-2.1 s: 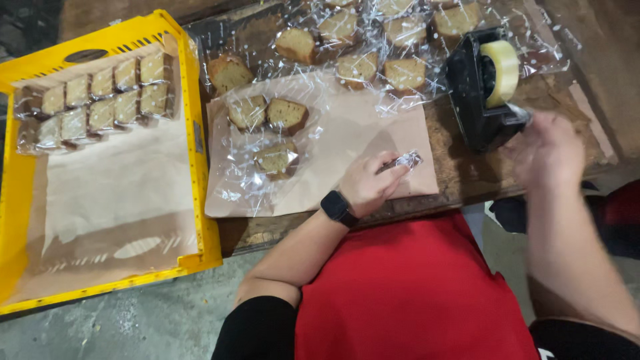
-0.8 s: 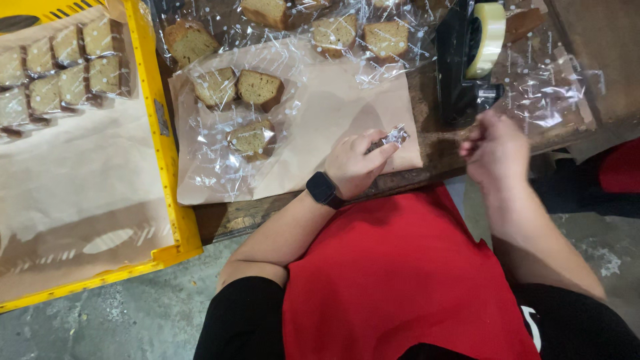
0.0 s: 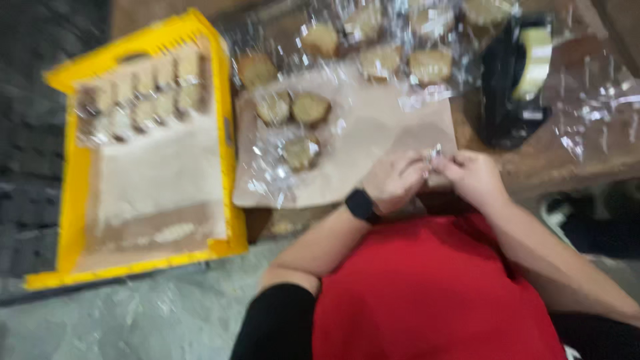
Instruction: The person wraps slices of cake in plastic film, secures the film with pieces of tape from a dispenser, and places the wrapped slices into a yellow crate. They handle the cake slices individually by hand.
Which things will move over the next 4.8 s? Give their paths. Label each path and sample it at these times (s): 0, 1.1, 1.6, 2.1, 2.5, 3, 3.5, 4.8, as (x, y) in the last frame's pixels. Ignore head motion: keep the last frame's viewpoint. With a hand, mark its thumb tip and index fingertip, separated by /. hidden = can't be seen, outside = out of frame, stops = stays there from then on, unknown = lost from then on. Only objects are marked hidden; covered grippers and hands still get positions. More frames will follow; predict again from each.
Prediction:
cake slice wrapped in clear film: (427, 163) (417, 164) (410, 152) (419, 152) (421, 159) (417, 164) (417, 167) (424, 164)
left hand: (422, 176)/(431, 164) (404, 175)/(402, 133) (416, 174)/(396, 132) (409, 168)/(401, 153) (412, 171)/(415, 158) (415, 176)/(419, 167) (417, 180)/(414, 171) (421, 179)/(426, 174)
right hand: (437, 162)/(440, 170) (429, 178)/(422, 154) (433, 170)/(446, 139) (429, 165)/(447, 146) (428, 171)/(435, 154) (425, 175)/(430, 166) (427, 174)/(428, 170) (476, 155)/(470, 154)

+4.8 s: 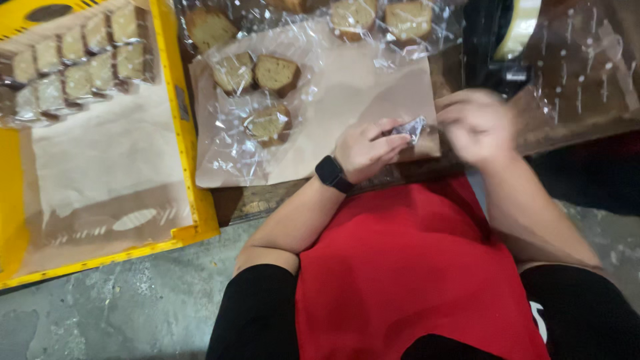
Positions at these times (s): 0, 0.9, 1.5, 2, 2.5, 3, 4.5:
cake slice wrapped in clear film: (404, 131) (408, 127) (413, 133) (402, 134) (109, 135) (64, 183) (64, 183)
left hand: (402, 147)/(407, 141) (398, 142)/(413, 133) (399, 148)/(399, 141) (394, 139)/(386, 124) (186, 91)/(153, 72) (377, 149)/(383, 129) (376, 147)/(381, 131)
right hand: (457, 117)/(452, 117) (502, 109)/(496, 115) (416, 134)/(430, 134) (405, 141)/(419, 137) (404, 133)/(415, 134) (406, 133)/(418, 134) (406, 138)/(416, 137)

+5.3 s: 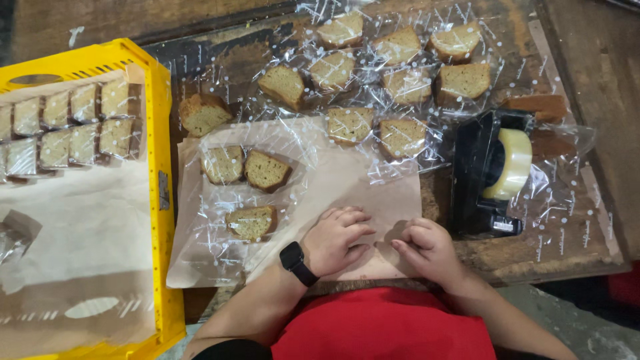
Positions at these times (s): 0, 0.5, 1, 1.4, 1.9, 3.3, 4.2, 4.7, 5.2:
cake slice with printed clear film: (402, 138) (402, 138) (402, 138) (407, 160) (404, 215) (376, 245) (373, 265) (382, 246) (382, 246)
left hand: (365, 249)/(372, 232) (365, 249)/(371, 234) (367, 250)/(372, 237) (367, 242)/(372, 224) (367, 231)/(343, 187) (349, 316)/(357, 313) (358, 245)/(353, 240) (366, 214)/(361, 214) (367, 221)/(363, 219)
right hand: (394, 244)/(404, 243) (397, 242)/(407, 244) (415, 184)/(421, 161) (406, 199)/(408, 194) (396, 258)/(400, 249) (381, 264)/(379, 207) (402, 294)/(394, 260) (402, 220)/(405, 217) (401, 224)/(402, 224)

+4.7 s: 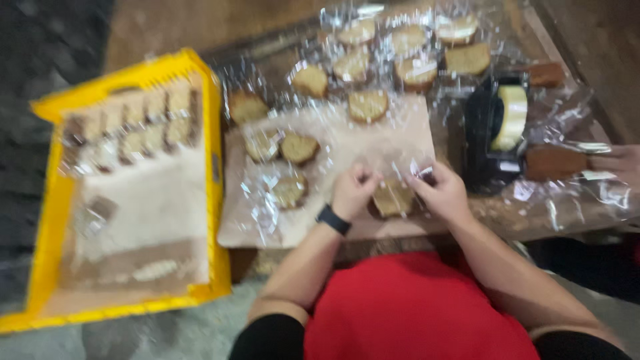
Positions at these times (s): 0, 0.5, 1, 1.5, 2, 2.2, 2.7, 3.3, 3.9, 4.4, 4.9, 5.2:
left hand: (379, 175)/(374, 177) (380, 179)/(376, 179) (381, 184)/(376, 183) (384, 185)/(377, 184) (381, 185)/(374, 185) (381, 183)/(374, 181) (380, 183)/(376, 180) (379, 185)/(377, 183) (374, 180)/(370, 167) (364, 178)/(357, 158) (361, 177)/(352, 156) (359, 179)/(349, 156)
right hand: (411, 176)/(413, 174) (411, 182)/(413, 184) (414, 184)/(415, 185) (416, 188)/(417, 185) (436, 216)/(442, 157) (499, 174)/(533, 129) (397, 191)/(397, 159) (398, 181)/(400, 172) (398, 178)/(400, 172) (402, 183)/(403, 176) stops

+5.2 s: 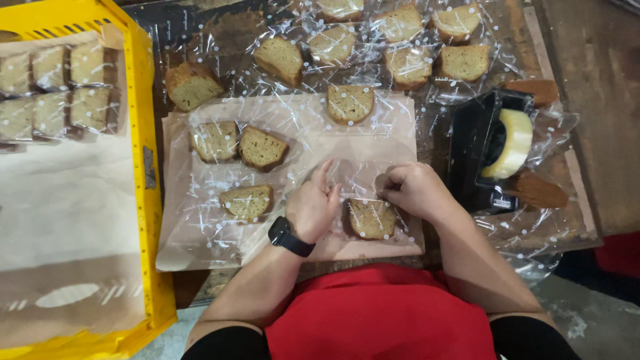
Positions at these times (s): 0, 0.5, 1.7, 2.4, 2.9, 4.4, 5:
cake slice with printed clear film: (371, 218) (387, 218) (396, 246) (382, 232) (376, 236) (374, 217) (374, 216)
left hand: (338, 188)/(329, 158) (380, 224)/(377, 190) (388, 270)/(400, 235) (377, 234)/(375, 215) (370, 230)/(372, 209) (363, 246)/(364, 236) (364, 244)/(365, 236)
right hand: (383, 195)/(388, 188) (388, 195)/(387, 185) (399, 170)/(402, 165) (399, 189)/(395, 185) (391, 208)/(388, 191) (423, 235)/(426, 232) (483, 189)/(531, 172)

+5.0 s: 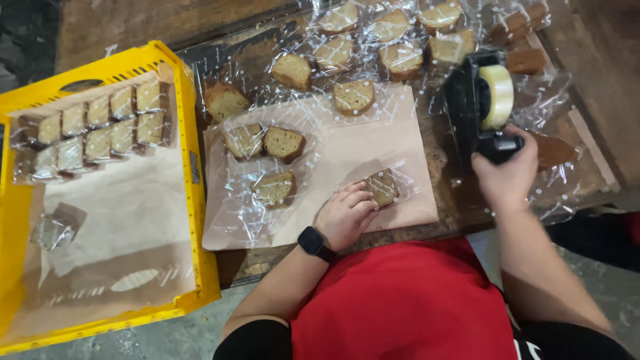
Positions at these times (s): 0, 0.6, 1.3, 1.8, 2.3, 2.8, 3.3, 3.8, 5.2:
left hand: (374, 215)/(374, 206) (375, 212)/(375, 204) (374, 213)/(374, 206) (379, 214)/(378, 203) (378, 191)/(366, 174) (381, 201)/(365, 154) (382, 202)/(363, 147) stops
right hand: (478, 152)/(517, 128) (517, 151)/(518, 154) (385, 201)/(408, 204) (397, 206)/(408, 207) (394, 196)/(400, 189) (398, 195)/(407, 184) stops

